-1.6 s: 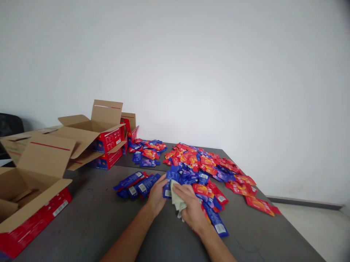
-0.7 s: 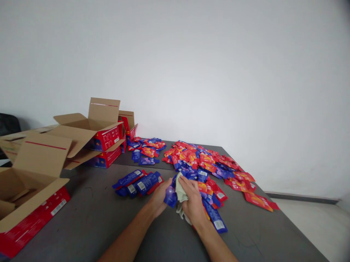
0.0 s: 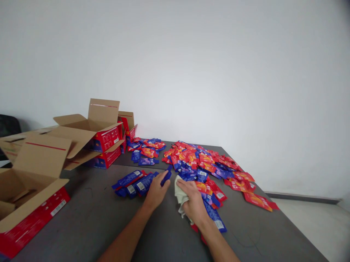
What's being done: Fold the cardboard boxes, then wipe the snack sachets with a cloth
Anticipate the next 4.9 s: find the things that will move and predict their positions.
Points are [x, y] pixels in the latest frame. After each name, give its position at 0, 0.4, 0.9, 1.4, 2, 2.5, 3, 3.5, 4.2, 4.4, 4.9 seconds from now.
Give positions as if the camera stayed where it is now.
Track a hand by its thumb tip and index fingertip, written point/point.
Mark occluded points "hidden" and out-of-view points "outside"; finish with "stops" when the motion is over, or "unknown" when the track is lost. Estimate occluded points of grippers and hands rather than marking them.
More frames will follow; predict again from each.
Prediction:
pale green cloth: [180, 194] [190, 194] [192, 194] [193, 193] [192, 193] [177, 199] [176, 194] [180, 196] [178, 195] [175, 197] [182, 195]
blue snack sachet: [166, 178] [155, 180] [147, 195] stops
blue snack sachet: hidden hidden [184, 183] [184, 183] [179, 185] [172, 188] [173, 190] [168, 185] [168, 193] [169, 190] [165, 178]
left hand: [168, 180]/[169, 171] [155, 184]/[158, 178] [180, 188]/[183, 179] [185, 194]/[186, 189] unknown
right hand: [187, 199]/[175, 183] [196, 194]/[188, 179] [196, 188]/[191, 178] [198, 189]/[192, 178] [195, 189]/[189, 178] [181, 199]/[172, 185] [181, 198]/[170, 185] [184, 195]/[176, 183] [184, 197]/[173, 182] [180, 200]/[169, 187] [189, 198]/[178, 182]

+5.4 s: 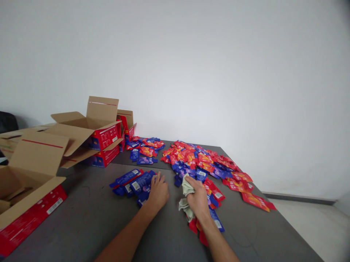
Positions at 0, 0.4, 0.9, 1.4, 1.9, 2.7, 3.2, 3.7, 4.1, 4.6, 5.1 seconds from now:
pale green cloth: [186, 195] [188, 195] [186, 194] [187, 193] [174, 190] [171, 193] [182, 192] [170, 194] [177, 190] [181, 192] [187, 193]
blue snack sachet: [153, 183] [152, 191] [152, 191] [152, 191] hidden hidden hidden hidden hidden hidden hidden
blue snack sachet: [180, 177] [180, 177] [179, 180] [173, 178] [170, 185] [169, 187] [172, 180] [172, 178] [170, 188] [164, 177] [156, 180]
left hand: [168, 190]/[171, 185] [182, 197]/[184, 193] [177, 195]/[182, 182] [169, 174]/[169, 177] [171, 178]/[173, 176] [169, 178]/[171, 178] [171, 186]/[170, 173] [169, 177]/[171, 175] [171, 177]/[175, 179] [166, 180]/[168, 171] [161, 179]/[165, 176]
right hand: [192, 191]/[184, 178] [193, 191]/[186, 178] [192, 191]/[185, 178] [192, 191]/[185, 176] [180, 198]/[168, 183] [180, 202]/[166, 184] [186, 192]/[183, 173] [179, 201]/[166, 185] [185, 200]/[173, 180] [188, 197]/[178, 181] [192, 191]/[186, 177]

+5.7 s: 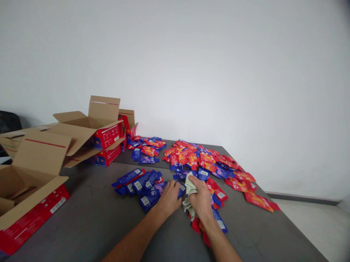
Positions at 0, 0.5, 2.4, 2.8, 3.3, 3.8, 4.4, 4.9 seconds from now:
pale green cloth: [189, 193] [182, 191] [176, 192] [170, 206] [188, 192] [196, 197] [196, 197] [186, 191]
blue snack sachet: [180, 189] [174, 191] [168, 192] [171, 180] [161, 189] [158, 188] hidden hidden
blue snack sachet: hidden hidden hidden hidden [185, 176] [185, 176] [192, 176] [180, 190]
left hand: [180, 198]/[182, 187] [176, 180]/[180, 176] [170, 175]/[176, 175] [169, 176]/[173, 171] [158, 183]/[164, 176] [182, 182]/[186, 179] [182, 179]/[186, 176] [174, 199]/[181, 182]
right hand: [195, 192]/[188, 177] [187, 195]/[177, 179] [185, 202]/[172, 181] [177, 210]/[160, 197] [196, 192]/[188, 174] [202, 184]/[199, 174] [201, 185]/[198, 174] [190, 193]/[184, 177]

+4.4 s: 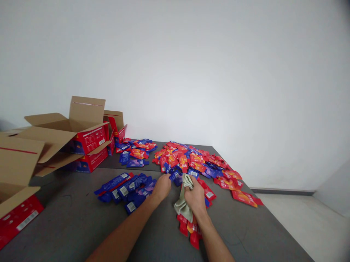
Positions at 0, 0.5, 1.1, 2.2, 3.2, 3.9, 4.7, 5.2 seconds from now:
pale green cloth: [184, 199] [173, 193] [164, 196] [162, 199] [173, 196] [159, 197] [146, 178] [154, 180]
blue snack sachet: [175, 178] [153, 195] hidden [136, 191] [146, 183] [135, 191] hidden hidden
pile of mostly blue snack sachets: [127, 190] [127, 190] [127, 190] [127, 190] [127, 190] [126, 188] [124, 175] [122, 177]
left hand: [171, 180]/[175, 178] [161, 202]/[169, 184] unknown
right hand: [189, 186]/[187, 174] [178, 194]/[170, 179] [171, 202]/[157, 190] [167, 203]/[156, 189] [179, 199]/[169, 182] [165, 201]/[155, 189] [147, 181]/[142, 173] [158, 180]/[153, 169]

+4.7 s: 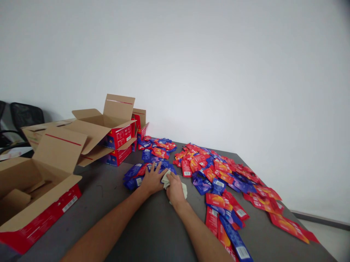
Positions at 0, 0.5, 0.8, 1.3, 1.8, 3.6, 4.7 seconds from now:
pale green cloth: [171, 182] [181, 187] [201, 195] [243, 216] [224, 206] [185, 215] [186, 217]
red snack sachet: [218, 201] [218, 201] [218, 201] [227, 206] hidden [177, 190] [179, 188]
left hand: [166, 182]/[168, 169] [172, 185]/[170, 171] [187, 195]/[185, 181] [229, 222]/[229, 202] unknown
right hand: [171, 185]/[166, 176] [185, 187]/[179, 174] [206, 195]/[199, 179] [249, 215]/[239, 194] [230, 206]/[221, 187] [193, 228]/[179, 220] [192, 222]/[178, 205]

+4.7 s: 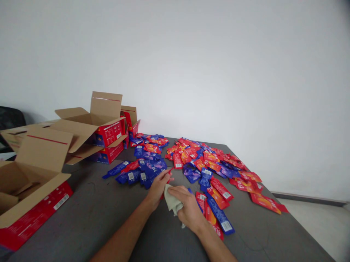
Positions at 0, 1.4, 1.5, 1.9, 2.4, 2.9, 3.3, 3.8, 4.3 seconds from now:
pale green cloth: [173, 201] [190, 190] [186, 189] [177, 198] [176, 198] [179, 196] [179, 193] [172, 205] [203, 188]
red snack sachet: [167, 177] [151, 189] stops
blue snack sachet: hidden [179, 188] [179, 190] [177, 180] [176, 180] [171, 182] [172, 184] [172, 180] [164, 176]
left hand: [169, 174]/[171, 170] [180, 190]/[182, 177] [181, 197]/[185, 177] [172, 197]/[179, 172] [171, 194]/[177, 172] [172, 179]/[171, 169] [173, 175]/[179, 176] [170, 174]/[178, 176] [165, 184]/[167, 175]
right hand: [179, 205]/[166, 191] [195, 191]/[187, 175] [191, 192]/[182, 176] [183, 203]/[169, 190] [184, 204]/[168, 193] [186, 198]/[175, 183] [187, 201]/[174, 182] [178, 209]/[162, 200] [210, 190]/[200, 173]

